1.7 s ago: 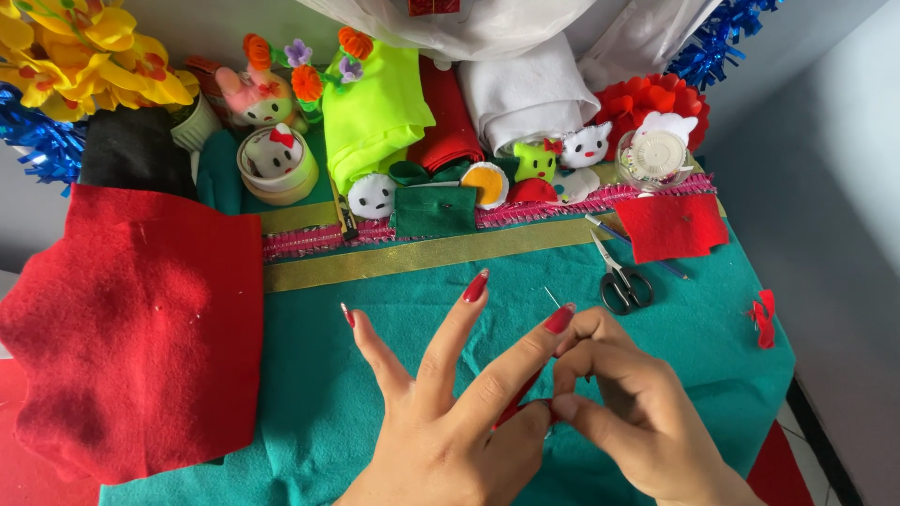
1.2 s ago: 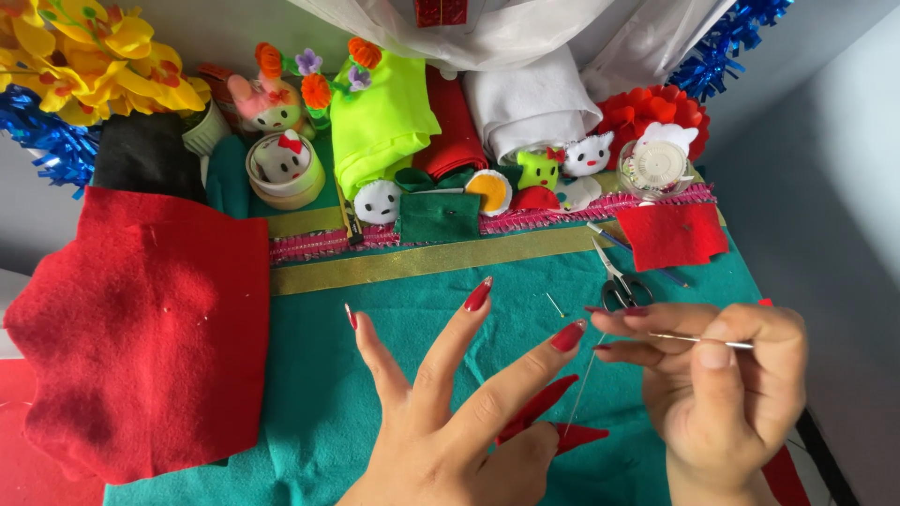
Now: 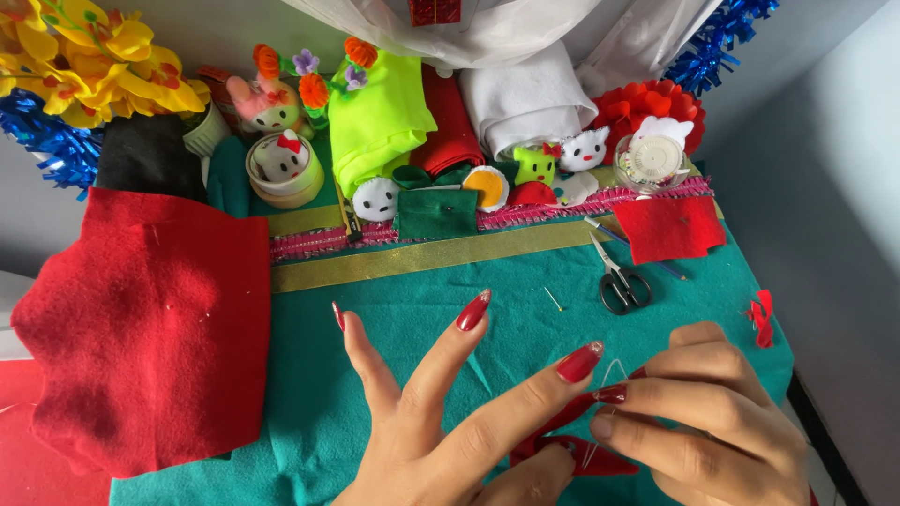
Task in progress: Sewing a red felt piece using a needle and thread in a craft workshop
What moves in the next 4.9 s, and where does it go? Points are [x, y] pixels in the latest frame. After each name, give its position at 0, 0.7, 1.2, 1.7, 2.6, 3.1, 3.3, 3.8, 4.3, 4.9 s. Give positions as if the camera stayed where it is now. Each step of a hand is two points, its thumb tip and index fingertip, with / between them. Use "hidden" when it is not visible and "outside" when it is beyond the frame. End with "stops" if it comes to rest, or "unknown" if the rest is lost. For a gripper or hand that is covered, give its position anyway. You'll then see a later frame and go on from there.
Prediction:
small folded red felt piece: [574, 441] [575, 443] [573, 440] [579, 435] [547, 376] [547, 368] [551, 365] [519, 355] [515, 358] [546, 364]
sewing needle with white thread: [595, 441] [597, 452] [597, 457] [590, 463] [571, 443] hidden hidden hidden hidden hidden
left hand: [543, 428]/[586, 375] [551, 429]/[583, 370] [550, 433]/[571, 359] [562, 429]/[568, 346] [556, 401]/[538, 421] [527, 365]/[516, 393] [536, 375]/[528, 391] [519, 364]/[532, 387] [514, 364]/[526, 400] [513, 368]/[532, 399]
right hand: [615, 420]/[599, 420] [602, 420]/[598, 432] [597, 436]/[597, 444] [634, 403]/[627, 400] [562, 429]/[563, 439] [576, 491]/[552, 481] [589, 477]/[563, 468] [629, 447]/[619, 444] [577, 418]/[585, 420] [640, 459]/[645, 466]

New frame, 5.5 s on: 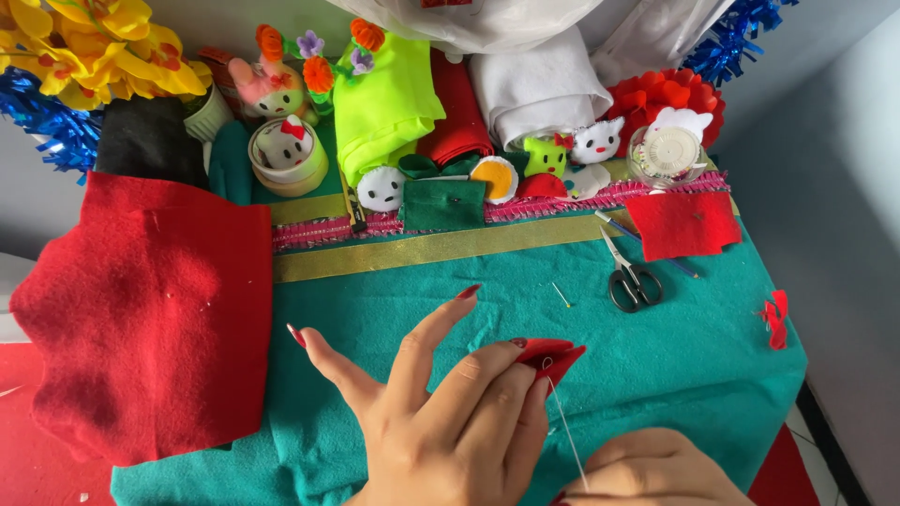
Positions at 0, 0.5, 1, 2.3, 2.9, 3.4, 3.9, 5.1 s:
small folded red felt piece: [550, 360] [546, 351] [563, 395] [549, 365] [545, 348] [558, 354] [570, 363] [584, 401]
sewing needle with white thread: hidden hidden [597, 415] hidden hidden hidden hidden [753, 360]
left hand: [531, 372]/[531, 387] [529, 362]/[528, 379] [541, 383]/[531, 393] [521, 382]/[523, 421] [535, 369]/[580, 357] [543, 374]/[596, 352] [586, 374]/[559, 385] [580, 392]/[547, 434]
right hand: [601, 488]/[565, 495] [651, 469]/[626, 453] [611, 399]/[588, 400] [569, 405]/[565, 389] [578, 418]/[576, 418] [590, 414]/[587, 425] [548, 427]/[631, 429] [766, 373]/[739, 362]

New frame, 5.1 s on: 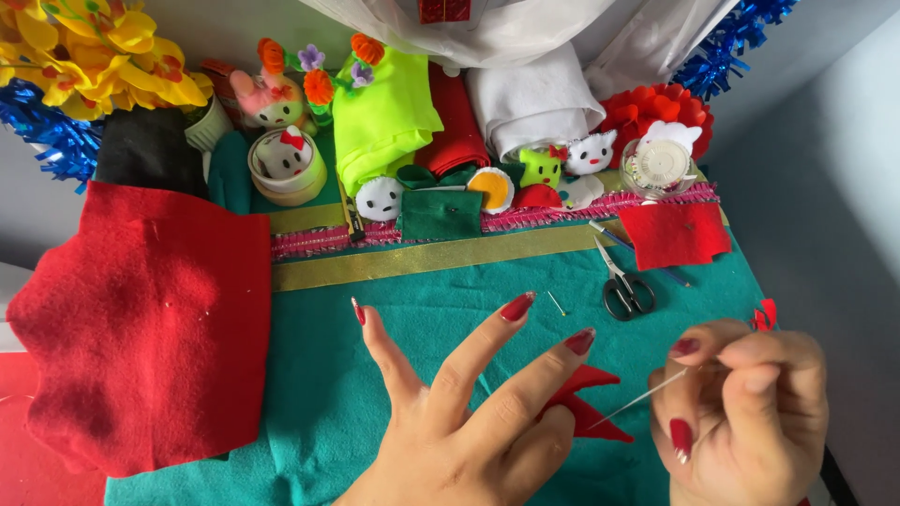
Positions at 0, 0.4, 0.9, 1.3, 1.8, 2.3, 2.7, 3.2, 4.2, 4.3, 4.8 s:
small folded red felt piece: [582, 403] [589, 408] [591, 428] [581, 428] [577, 425] [571, 428] [575, 441] [580, 439] [598, 452] [598, 452] [573, 404]
sewing needle with white thread: [745, 364] [853, 371] [619, 438] [595, 438] [598, 440] [596, 448] [597, 467] [598, 461] [602, 483] [601, 483] [590, 455]
left hand: [579, 395]/[547, 436] [579, 401]/[553, 445] [565, 419]/[580, 413] [545, 417]/[571, 397] [543, 419]/[539, 458] [528, 417]/[565, 375] [525, 421]/[573, 377] [531, 414]/[587, 379] [546, 427]/[595, 395] [544, 427]/[597, 399] [528, 403]/[551, 431]
right hand: [758, 376]/[732, 366] [830, 369]/[838, 360] [650, 411]/[620, 414] [632, 411]/[596, 409] [642, 413]/[601, 417] [626, 423]/[593, 424] [603, 440]/[598, 439] [645, 452]/[615, 437] [597, 420]/[598, 416] [585, 434]/[597, 421] [575, 434]/[621, 420]

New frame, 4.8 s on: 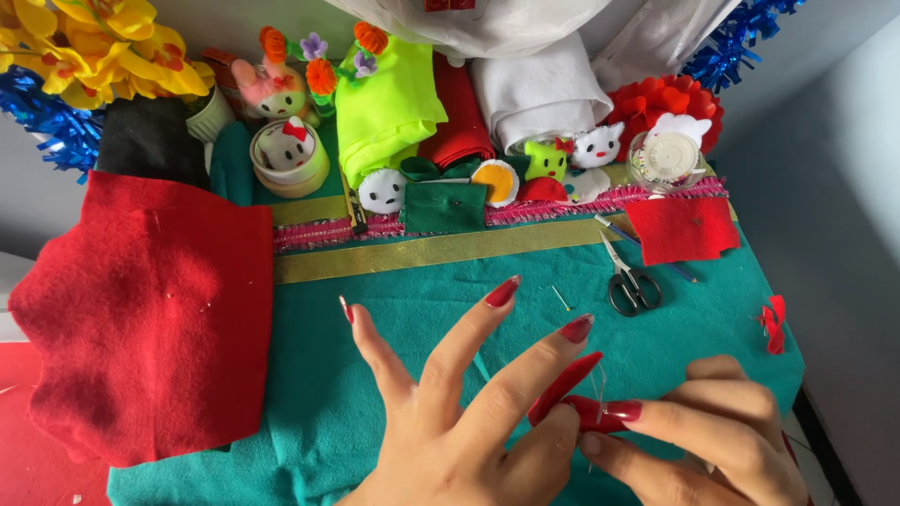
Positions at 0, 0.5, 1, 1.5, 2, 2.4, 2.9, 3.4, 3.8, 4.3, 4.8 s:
small folded red felt piece: [577, 398] [550, 378] [564, 393] [572, 403] [592, 413] [571, 389] [570, 396] [565, 403] [565, 394] [567, 395] [560, 405]
sewing needle with white thread: [593, 450] hidden hidden hidden hidden hidden hidden [581, 441] [585, 438] [590, 435] [581, 400]
left hand: [531, 397]/[554, 425] [521, 387]/[524, 413] [531, 405]/[524, 451] [527, 410]/[568, 360] [583, 377]/[582, 364] [576, 400]/[619, 394] [542, 391]/[549, 436] [538, 398]/[533, 425] [553, 397]/[544, 424] [579, 392]/[561, 435] [592, 418]/[557, 436]
right hand: [578, 428]/[625, 414] outside outside/[605, 465] [597, 445]/[588, 438] [603, 451]/[599, 449] [607, 449]/[607, 458] [607, 469]/[640, 465] [570, 472]/[597, 435] [562, 458]/[579, 425] [603, 419]/[588, 402] [596, 396]/[585, 399]

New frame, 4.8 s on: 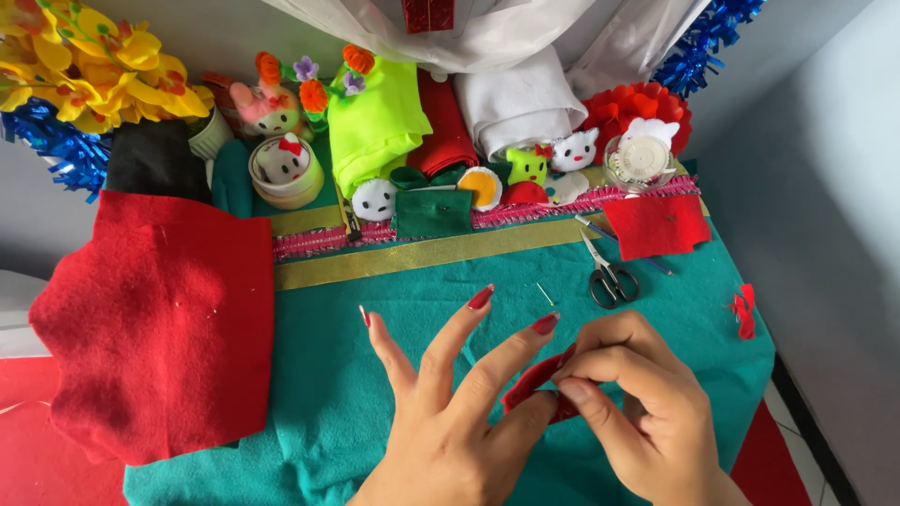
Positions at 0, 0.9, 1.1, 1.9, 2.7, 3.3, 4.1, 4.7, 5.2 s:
small folded red felt piece: [539, 387] [542, 390] [536, 376] [534, 379] [542, 390] [561, 392] [528, 353] [521, 348] [525, 346]
sewing needle with white thread: [558, 382] [645, 316] [629, 388] [557, 389] [566, 401] [571, 397] [541, 382] hidden hidden
left hand: [567, 397]/[536, 414] [550, 391]/[532, 405] [538, 383]/[525, 394] [533, 375]/[526, 409] [532, 377]/[538, 407] [542, 369]/[533, 418] [524, 364]/[520, 383] [514, 359]/[508, 379] [518, 360]/[516, 372]
right hand: [571, 378]/[563, 382] [662, 315]/[656, 311] [648, 348]/[628, 367] [583, 367]/[559, 374] [563, 385]/[565, 391] [584, 362]/[568, 362] [535, 388]/[536, 389] outside/[621, 496] [550, 435]/[540, 420]

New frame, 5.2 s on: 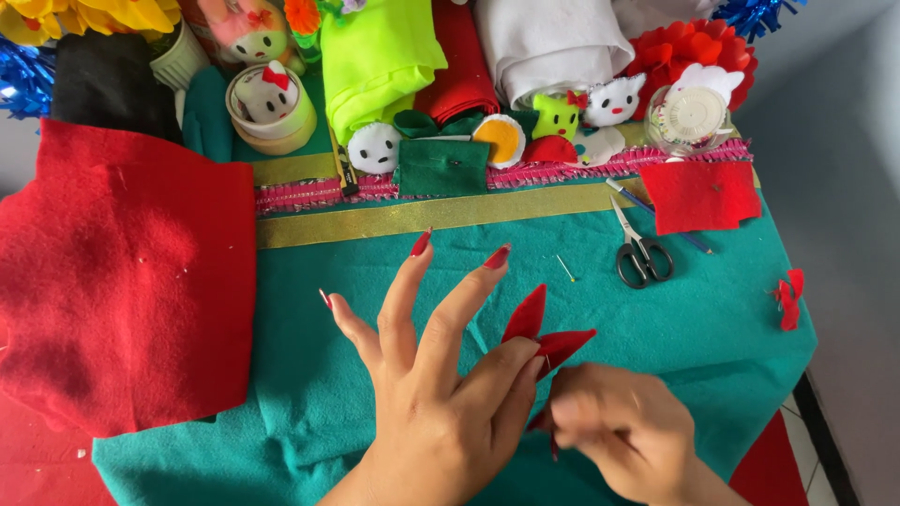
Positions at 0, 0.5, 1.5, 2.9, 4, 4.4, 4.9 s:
small folded red felt piece: [544, 333] [552, 336] [550, 341] [561, 376] [564, 391] [563, 393] [578, 403]
sewing needle with white thread: hidden [551, 385] [559, 376] [708, 276] [589, 410] [589, 415] [582, 401]
left hand: [535, 351]/[531, 364] [541, 352]/[538, 366] [543, 349]/[533, 375] [574, 383]/[537, 416] [561, 377]/[564, 415] [577, 391]/[563, 425] [559, 382]/[548, 420]
right hand: [565, 436]/[554, 418] [558, 387]/[555, 373] [565, 387]/[601, 388] [708, 275]/[701, 277] [605, 385]/[596, 384] [594, 389]/[596, 395] [588, 386]/[586, 380]

